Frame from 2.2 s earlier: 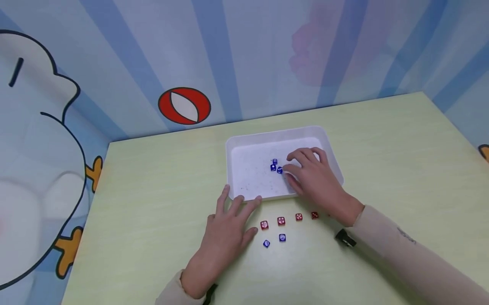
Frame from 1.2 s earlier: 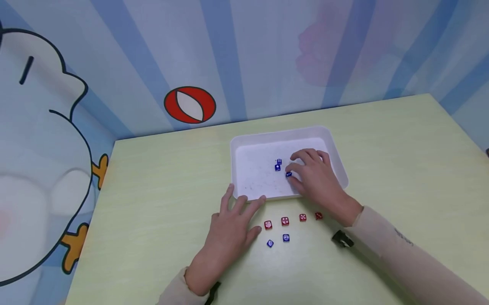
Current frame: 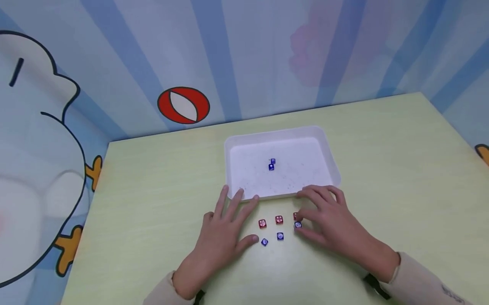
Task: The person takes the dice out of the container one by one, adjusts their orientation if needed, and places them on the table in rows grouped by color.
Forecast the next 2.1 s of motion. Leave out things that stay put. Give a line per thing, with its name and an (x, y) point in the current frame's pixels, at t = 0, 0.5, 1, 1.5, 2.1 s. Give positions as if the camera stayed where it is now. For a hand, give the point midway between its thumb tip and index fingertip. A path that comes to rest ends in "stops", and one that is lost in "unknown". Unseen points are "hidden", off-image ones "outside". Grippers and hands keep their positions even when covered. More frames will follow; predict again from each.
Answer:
right hand: (293, 220) (293, 223) (288, 194) (280, 171) (269, 167)

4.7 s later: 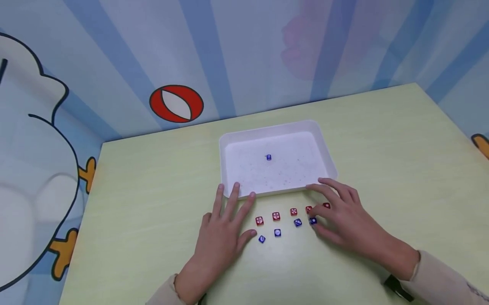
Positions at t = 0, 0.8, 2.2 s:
right hand: (306, 216) (306, 217) (274, 164)

